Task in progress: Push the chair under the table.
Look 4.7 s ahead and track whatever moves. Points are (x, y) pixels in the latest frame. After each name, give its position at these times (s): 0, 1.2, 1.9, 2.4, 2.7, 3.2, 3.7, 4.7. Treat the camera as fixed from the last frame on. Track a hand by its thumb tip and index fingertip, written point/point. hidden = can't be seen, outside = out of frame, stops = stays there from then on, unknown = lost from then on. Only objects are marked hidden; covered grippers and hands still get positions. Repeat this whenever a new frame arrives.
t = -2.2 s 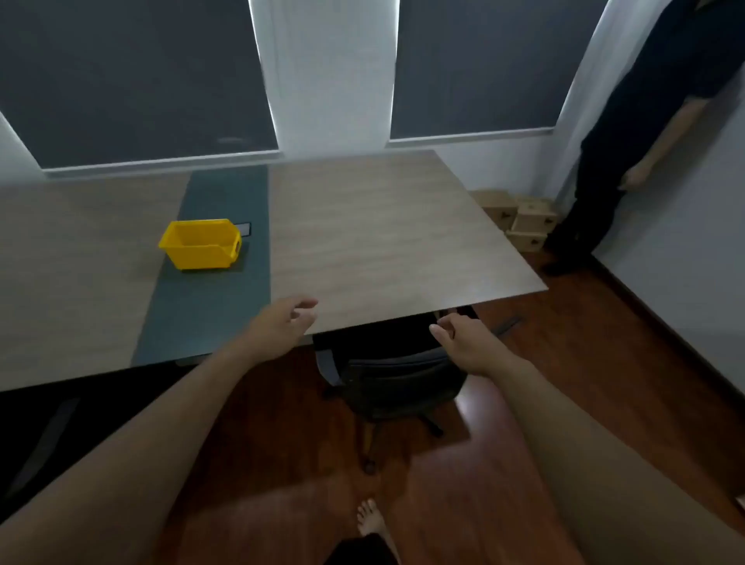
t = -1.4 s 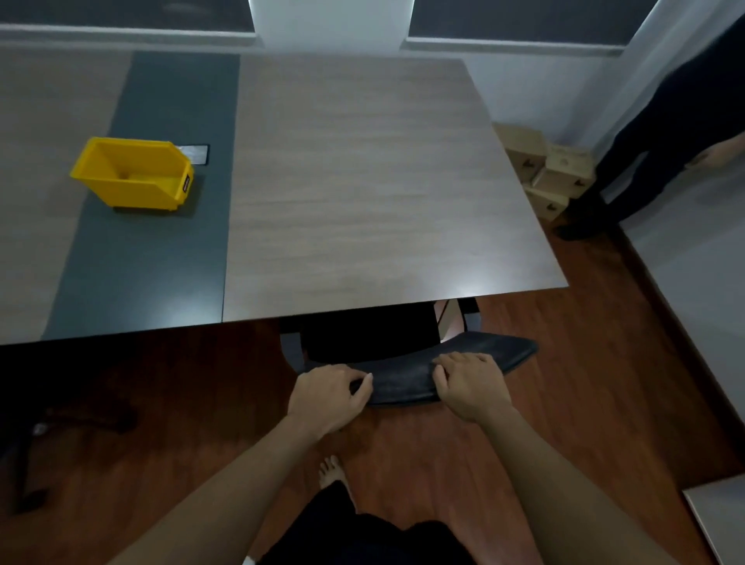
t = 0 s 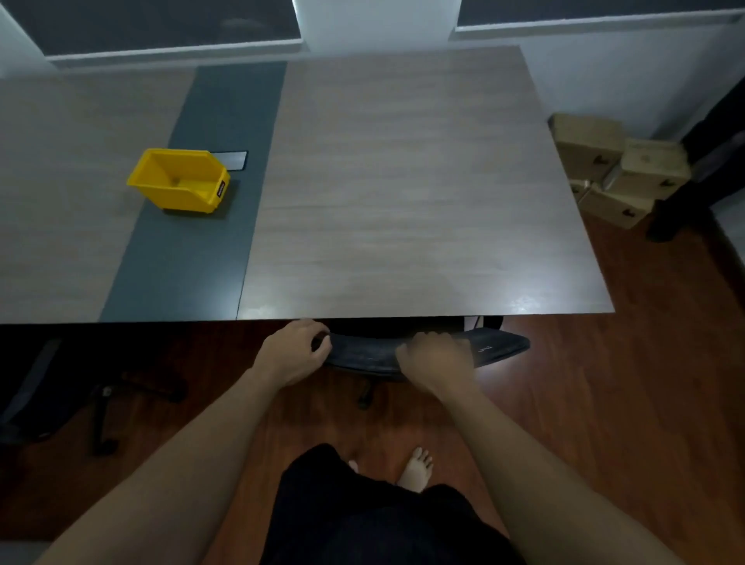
black mesh office chair: (41, 390) (41, 390) (41, 390) outside outside outside outside outside
left hand: (331, 336)/(329, 332) outside outside outside outside outside outside outside
right hand: (403, 344)/(419, 350) outside outside outside outside outside outside outside

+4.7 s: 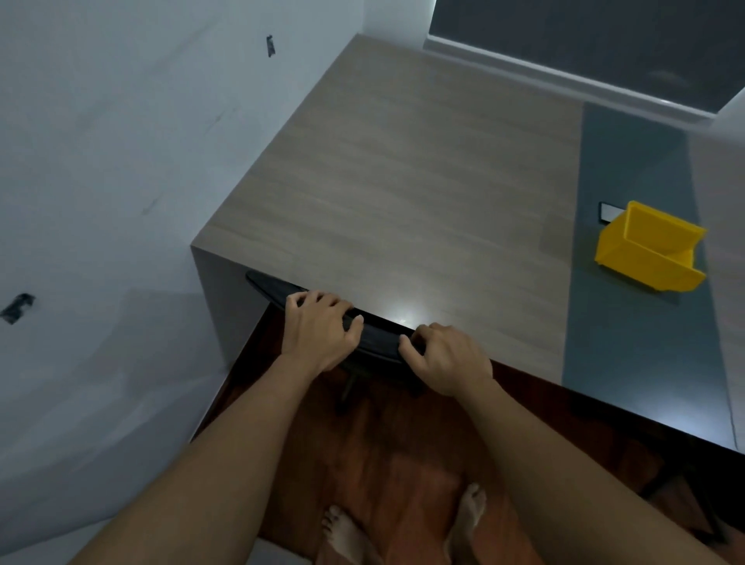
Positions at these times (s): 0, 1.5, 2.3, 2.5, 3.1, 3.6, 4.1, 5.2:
left hand: (358, 316)/(348, 311) (718, 460)/(676, 413) (637, 373)/(619, 340) (629, 376)/(621, 341) (613, 379)/(611, 345) (612, 376)/(610, 342) (617, 362)/(615, 329) (649, 336)/(622, 315)
right hand: (402, 335)/(421, 347) outside (670, 384)/(678, 363) (659, 385)/(681, 360) (652, 388)/(675, 363) (651, 383)/(674, 359) (654, 369)/(676, 346) (681, 355)/(687, 340)

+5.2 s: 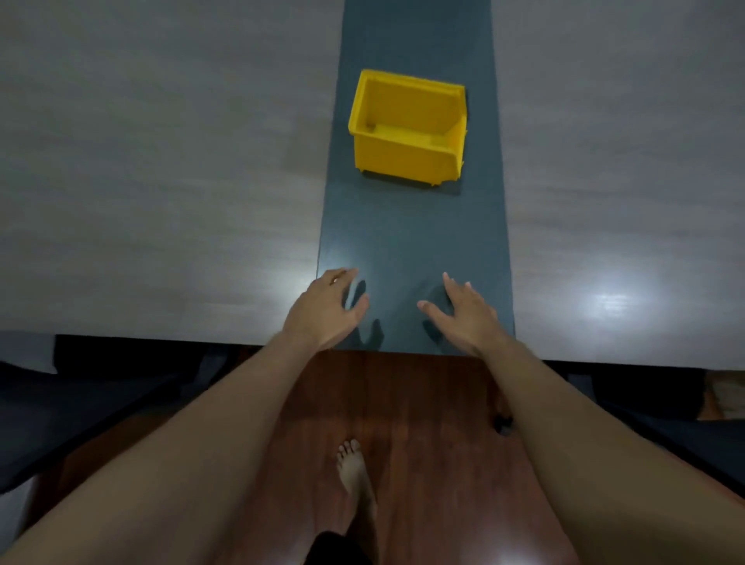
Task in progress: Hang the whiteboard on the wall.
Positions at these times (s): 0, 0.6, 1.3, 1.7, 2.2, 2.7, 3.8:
left hand: (367, 293)/(355, 266) (223, 315)/(193, 259) outside unknown
right hand: (421, 302)/(447, 272) (348, 292)/(375, 261) outside/(43, 332) outside unknown

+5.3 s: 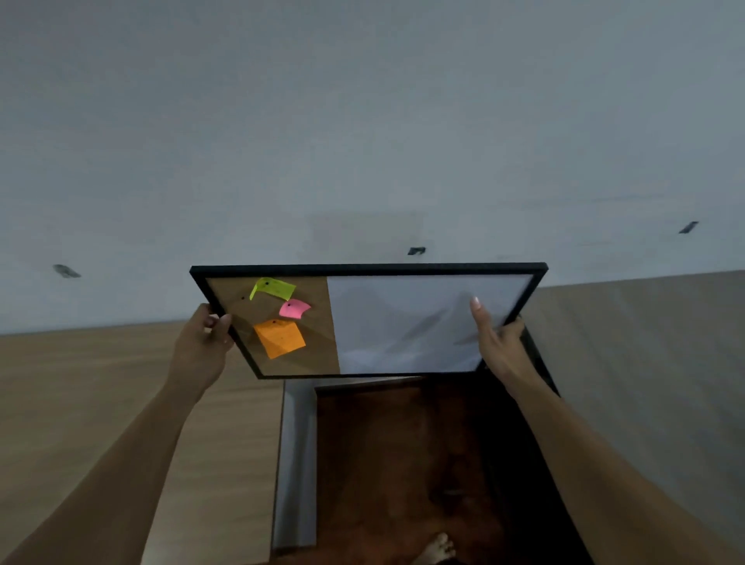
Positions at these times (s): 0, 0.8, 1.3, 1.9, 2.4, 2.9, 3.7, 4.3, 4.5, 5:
framed whiteboard with cork panel and sticky notes: (370, 323) (457, 280) (466, 275) (514, 271) (556, 266) (594, 263) (597, 264) (614, 267) (606, 265) (606, 265)
left hand: (228, 316)/(220, 328) (369, 267)/(366, 267) (390, 264)/(387, 269) (441, 253)/(437, 262) (484, 250)/(488, 257) (526, 260)/(528, 251) (537, 261)/(530, 248) (542, 264)/(534, 252) (538, 262)/(534, 252) (555, 274)/(561, 266)
right hand: (474, 298)/(503, 303) (584, 231)/(581, 247) (573, 211)/(567, 232) (521, 237)/(530, 245) (560, 235)/(571, 242) (605, 232)/(611, 239) (597, 238)/(596, 248) (605, 240)/(606, 254) (612, 248)/(612, 266) (640, 294)/(637, 309)

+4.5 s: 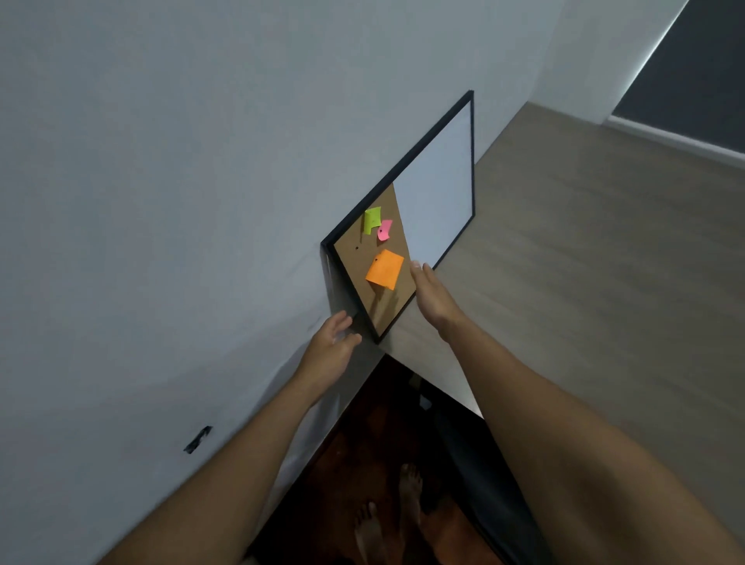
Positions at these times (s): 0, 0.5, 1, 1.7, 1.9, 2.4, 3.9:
left hand: (357, 334)/(342, 310) (393, 369)/(387, 336) (540, 484)/(543, 440) outside outside unknown
right hand: (417, 259)/(426, 262) (494, 334)/(491, 327) (705, 515)/(696, 475) outside outside unknown

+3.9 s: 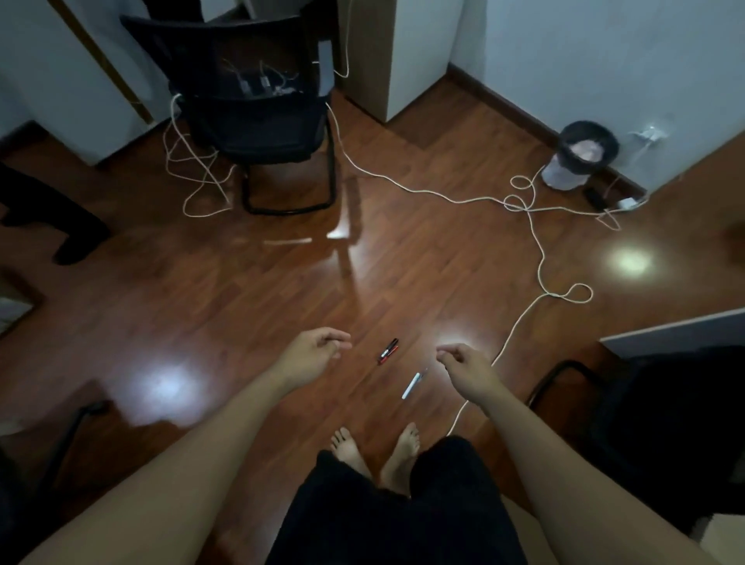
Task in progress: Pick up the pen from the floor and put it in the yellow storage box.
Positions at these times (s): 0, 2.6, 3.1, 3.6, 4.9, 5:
thick black pen: (390, 346) (387, 302) (338, 285) (205, 453) outside outside
slim silver pen: (387, 352) hidden (383, 258) (244, 366) outside outside
left hand: (335, 343)/(348, 339) (386, 317)/(382, 321) (347, 312)/(339, 307) (239, 447)/(233, 455) outside outside

